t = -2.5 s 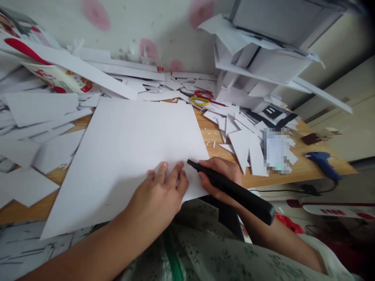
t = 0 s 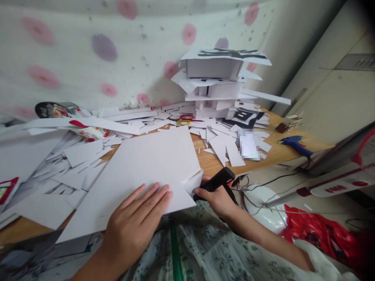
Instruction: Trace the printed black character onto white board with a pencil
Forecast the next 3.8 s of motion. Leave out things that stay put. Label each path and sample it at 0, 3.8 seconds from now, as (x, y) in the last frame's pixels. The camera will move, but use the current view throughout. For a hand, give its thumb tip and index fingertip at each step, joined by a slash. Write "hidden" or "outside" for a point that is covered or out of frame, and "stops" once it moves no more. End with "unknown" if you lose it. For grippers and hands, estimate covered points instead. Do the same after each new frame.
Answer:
left hand: (155, 208)/(171, 197) (177, 193)/(183, 181)
right hand: (194, 191)/(194, 184) (240, 183)/(225, 180)

